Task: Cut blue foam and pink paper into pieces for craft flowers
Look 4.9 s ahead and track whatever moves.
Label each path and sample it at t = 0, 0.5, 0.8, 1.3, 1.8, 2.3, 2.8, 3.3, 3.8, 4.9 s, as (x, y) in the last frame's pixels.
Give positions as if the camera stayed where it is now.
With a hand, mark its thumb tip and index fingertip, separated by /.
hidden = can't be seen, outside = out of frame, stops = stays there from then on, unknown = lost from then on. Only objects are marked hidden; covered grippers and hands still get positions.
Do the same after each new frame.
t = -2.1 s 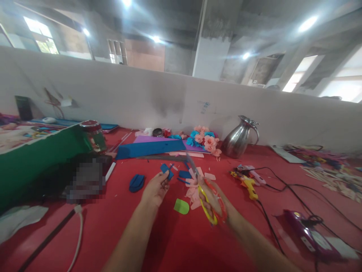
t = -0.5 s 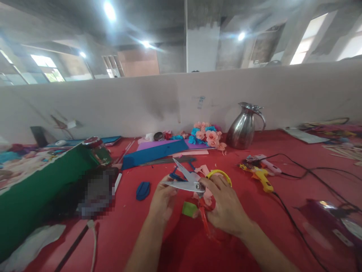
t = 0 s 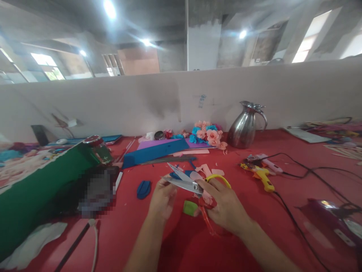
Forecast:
scissors with red and yellow handles: (201, 190) (201, 191) (201, 192) (202, 195) (200, 196) (203, 192) (205, 194) (209, 192) (213, 180) (215, 182)
folded blue foam petal pieces: (177, 178) (176, 177) (176, 178) (180, 179) (180, 181) (186, 187) (179, 183) (183, 183) (198, 195) (198, 194)
left hand: (183, 183)/(175, 181) (182, 184)/(175, 182) (181, 181)/(177, 178) (180, 181)/(178, 178) (179, 180)/(177, 176) (186, 186)/(185, 179) (181, 182)/(179, 179) (185, 182)/(182, 179) (201, 195)/(199, 194) (199, 194)/(197, 193)
right hand: (204, 202)/(196, 183) (198, 207)/(198, 186) (200, 206)/(197, 186) (204, 205)/(198, 188) (201, 207)/(198, 188) (201, 205)/(199, 185) (204, 201)/(200, 192) (200, 194)/(203, 182) (201, 191)/(204, 178) (204, 192)/(206, 179)

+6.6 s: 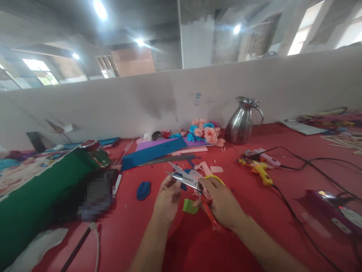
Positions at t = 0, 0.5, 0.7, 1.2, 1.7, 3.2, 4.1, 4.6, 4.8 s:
scissors with red and yellow handles: (201, 189) (202, 191) (203, 193) (215, 177) (219, 178) (200, 192) (200, 191) (201, 193) (201, 194)
folded blue foam petal pieces: (180, 181) (180, 182) (179, 181) (196, 188) (193, 181) (171, 175) (171, 174) (174, 175) (174, 176)
left hand: (183, 181)/(178, 177) (183, 181)/(180, 176) (181, 180)/(178, 177) (200, 192)/(194, 181) (199, 187)/(198, 184) (180, 179)/(176, 176) (181, 180)/(179, 176) (182, 182)/(179, 178) (182, 182)/(179, 179)
right hand: (199, 199)/(198, 189) (200, 199)/(199, 193) (202, 200)/(198, 193) (203, 190)/(205, 177) (202, 187)/(207, 177) (197, 201)/(197, 193) (197, 203)/(198, 188) (196, 204)/(200, 194) (197, 202)/(200, 197)

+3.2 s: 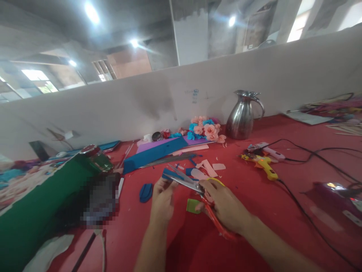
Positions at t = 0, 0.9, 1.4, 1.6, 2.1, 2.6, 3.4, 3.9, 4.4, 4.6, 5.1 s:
scissors with red and yellow handles: (203, 191) (203, 190) (204, 192) (203, 193) (204, 193) (205, 194) (206, 194) (210, 188) (216, 181) (216, 177) (219, 174)
folded blue foam petal pieces: (171, 176) (172, 175) (175, 176) (175, 176) (176, 177) (177, 179) (184, 184) (182, 182) (182, 179) (192, 178) (201, 180)
left hand: (181, 180)/(177, 177) (182, 180)/(180, 176) (183, 183)/(180, 179) (183, 183)/(180, 179) (183, 184)/(182, 180) (184, 182)/(182, 179) (186, 181)/(187, 180) (182, 180)/(182, 178) (185, 183)/(181, 177) (190, 183)/(191, 173) (199, 185)/(200, 175)
right hand: (200, 201)/(199, 193) (200, 203)/(200, 187) (199, 204)/(203, 194) (200, 202)/(203, 197) (199, 205)/(203, 195) (204, 199)/(202, 193) (203, 199)/(202, 194) (205, 191)/(204, 187) (206, 182)/(207, 180) (206, 183)/(206, 175) (206, 185)/(209, 173)

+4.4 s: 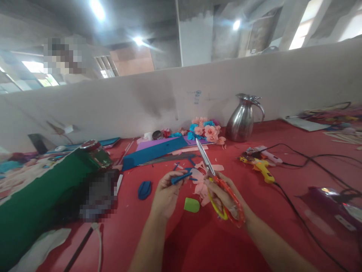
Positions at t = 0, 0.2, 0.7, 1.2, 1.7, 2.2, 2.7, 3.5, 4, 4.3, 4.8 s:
scissors with red and yellow handles: (215, 181) (215, 177) (219, 174) (219, 173) (220, 174) (216, 176) (216, 176) (214, 223) (212, 216) (211, 212) (212, 218)
folded blue foam petal pieces: (181, 178) (191, 177) (199, 180) (202, 179) (202, 179) (201, 185) (201, 184) (184, 174) (184, 175) (186, 177) (183, 180)
left hand: (184, 182)/(181, 176) (189, 182)/(191, 172) (197, 184)/(199, 174) (202, 185)/(203, 175) (202, 184)/(204, 176) (198, 180)/(201, 183) (200, 185)/(200, 178) (179, 175)/(176, 171) (182, 180)/(183, 177) (184, 181)/(184, 181) (183, 184)/(180, 186)
right hand: (205, 182)/(206, 180) (205, 182)/(205, 174) (204, 185)/(208, 173) (204, 183)/(210, 172) (205, 184)/(211, 171) (205, 190)/(207, 175) (205, 189)/(207, 174) (217, 222)/(204, 236) unknown

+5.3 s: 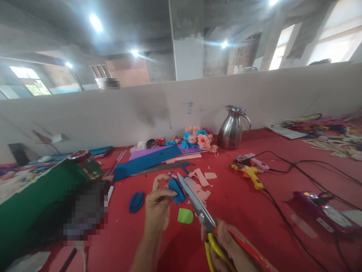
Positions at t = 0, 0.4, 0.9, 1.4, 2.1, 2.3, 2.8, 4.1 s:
scissors with red and yellow handles: (210, 227) (221, 189) (228, 193) stops
folded blue foam petal pieces: (176, 190) (173, 186) (184, 184) stops
left hand: (178, 195)/(174, 197) (172, 192)/(166, 191) (181, 191)/(183, 188) (186, 191)/(184, 189) (185, 189)/(184, 184) (184, 189)/(183, 183) (189, 190)/(190, 183) (190, 191)/(192, 184)
right hand: (219, 220)/(203, 236) (224, 194)/(222, 189) (186, 188)/(187, 188) (191, 190)/(190, 192) (196, 186)/(195, 188) (197, 185)/(196, 187) (192, 193)/(188, 193) (191, 192)/(192, 195)

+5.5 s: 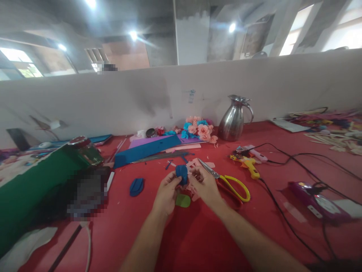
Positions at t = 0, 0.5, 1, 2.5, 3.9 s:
folded blue foam petal pieces: (182, 175) (186, 176) (188, 178) (151, 186) (151, 186)
small blue foam piece: hidden (180, 170) (180, 170) (180, 170) (190, 174)
left hand: (185, 177)/(184, 173) (190, 180)/(190, 174) (182, 175)/(182, 176) (133, 193)/(139, 186) (188, 175)/(188, 176)
right hand: (189, 177)/(187, 175) (188, 177)/(190, 178) (191, 181)/(187, 179) (190, 187)/(183, 188) (191, 172)/(192, 174)

